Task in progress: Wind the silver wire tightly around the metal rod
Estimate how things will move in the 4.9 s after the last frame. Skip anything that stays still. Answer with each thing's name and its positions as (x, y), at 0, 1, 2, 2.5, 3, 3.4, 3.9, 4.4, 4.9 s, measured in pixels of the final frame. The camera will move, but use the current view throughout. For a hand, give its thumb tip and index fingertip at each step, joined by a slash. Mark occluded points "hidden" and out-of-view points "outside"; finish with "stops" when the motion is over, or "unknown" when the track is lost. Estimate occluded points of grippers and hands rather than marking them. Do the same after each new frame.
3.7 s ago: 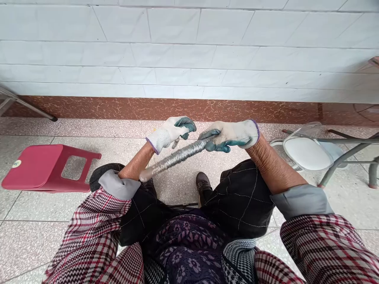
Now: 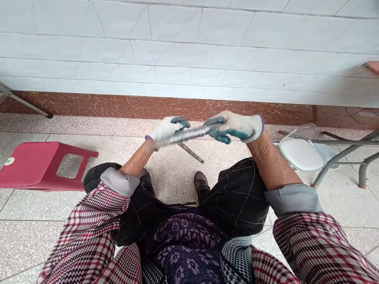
metal rod wound with silver wire: (187, 135) (193, 137) (188, 143) (191, 112) (189, 114) (188, 116) (188, 132) (182, 96) (223, 92)
small curved spool stick: (191, 152) hidden hidden (164, 157) (159, 161) (163, 163) (167, 167) (178, 153) (198, 154)
left hand: (184, 128)/(189, 128) (183, 128)/(189, 130) (186, 128)/(189, 128) (193, 128)/(198, 129) (187, 134)/(193, 133) (189, 131)/(193, 133) (191, 125)/(191, 131) (183, 106)/(186, 99) (230, 104)/(225, 97)
right hand: (206, 133)/(205, 133) (202, 139)/(203, 138) (205, 140)/(208, 140) (205, 116)/(206, 118) unknown

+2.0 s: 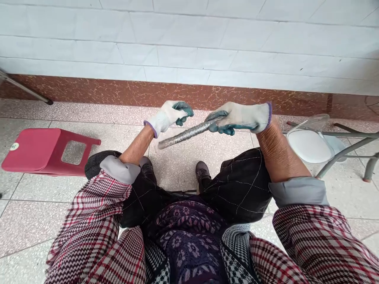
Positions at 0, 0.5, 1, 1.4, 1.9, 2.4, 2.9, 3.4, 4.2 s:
metal rod wound with silver wire: (191, 133) (195, 98) (193, 101) (191, 103) (191, 120) (186, 80) (232, 75) (248, 68) (226, 102)
small curved spool stick: hidden (166, 146) (160, 150) (164, 152) (168, 156) (181, 143) (201, 143) (201, 144) hidden
left hand: (189, 116)/(192, 116) (196, 116)/(201, 117) (190, 123)/(196, 122) (192, 120)/(196, 122) (195, 113)/(194, 119) (187, 91)/(191, 83) (239, 89)/(233, 82) (233, 108)/(234, 110) unknown
right hand: (209, 129)/(212, 129) (210, 103)/(211, 105) unknown

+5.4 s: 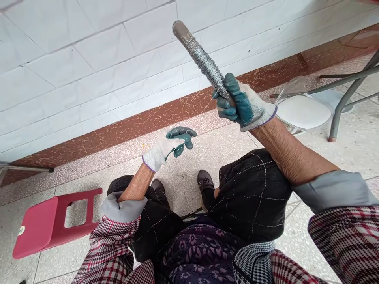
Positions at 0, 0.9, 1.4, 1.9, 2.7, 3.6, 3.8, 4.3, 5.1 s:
metal rod wound with silver wire: (204, 63) (206, 48) (197, 49) (159, 87) (184, 65) (183, 67) (192, 64) (196, 64) (239, 46)
small curved spool stick: hidden (185, 169) (179, 170) (176, 170) (179, 169) (179, 169) (178, 168) (178, 171) (182, 175)
left hand: (192, 140)/(193, 137) (165, 123)/(167, 118) (174, 130)/(177, 128) (172, 127)/(172, 125) (168, 128)/(164, 127) (163, 121)/(163, 126) (166, 117)/(173, 117) (179, 134)/(178, 134) (165, 140)/(164, 139)
right hand: (217, 76)/(218, 96) (188, 99)/(195, 98) (184, 113)/(189, 109) (174, 137)/(178, 129) (179, 106)/(181, 111) (184, 108)/(184, 112) (187, 102)/(188, 106) (187, 102)/(191, 104) (222, 79)/(226, 85)

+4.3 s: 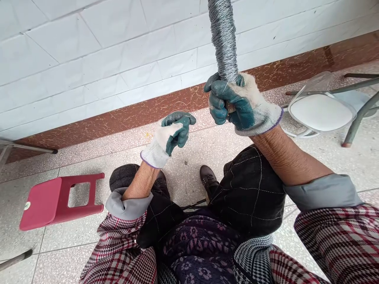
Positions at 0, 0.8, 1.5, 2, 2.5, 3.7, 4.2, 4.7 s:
metal rod wound with silver wire: (224, 38) (287, 15) (231, 34) (219, 62) (220, 69) (200, 130) (197, 85) (204, 119)
small curved spool stick: (186, 163) (190, 168) (178, 169) (183, 158) (178, 160) (190, 162) (172, 170) (185, 160)
left hand: (191, 124)/(189, 124) (175, 129)/(173, 128) (199, 132)/(205, 125) (183, 136)/(189, 135) (186, 137)/(187, 136) (196, 136)/(192, 135) (195, 136)/(200, 132) (195, 140)/(199, 138)
right hand: (206, 86)/(208, 91) (256, 60)/(255, 69) (209, 82)/(218, 89) (216, 95)/(226, 91) (218, 100)/(227, 94) (217, 142)/(214, 137) (208, 108)/(214, 107) (218, 128)/(222, 124)

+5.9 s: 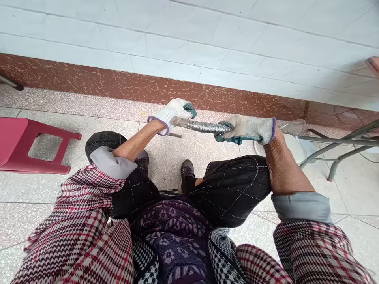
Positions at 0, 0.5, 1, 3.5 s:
metal rod wound with silver wire: (204, 127) (208, 121) (212, 117) (201, 132)
small curved spool stick: (174, 135) (172, 142) (171, 140) (174, 147)
left hand: (189, 117)/(193, 117) (196, 127)/(198, 125) (191, 123)/(195, 124) (191, 130)/(190, 129)

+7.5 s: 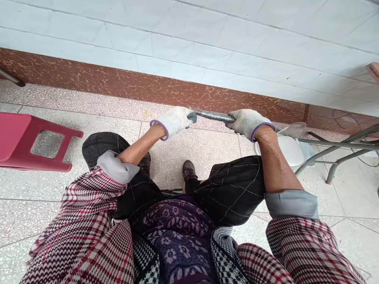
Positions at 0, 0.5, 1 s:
metal rod wound with silver wire: (213, 116) (198, 132) (209, 124)
right hand: (228, 125)/(230, 126) (206, 147)/(206, 143) (226, 129)/(225, 130)

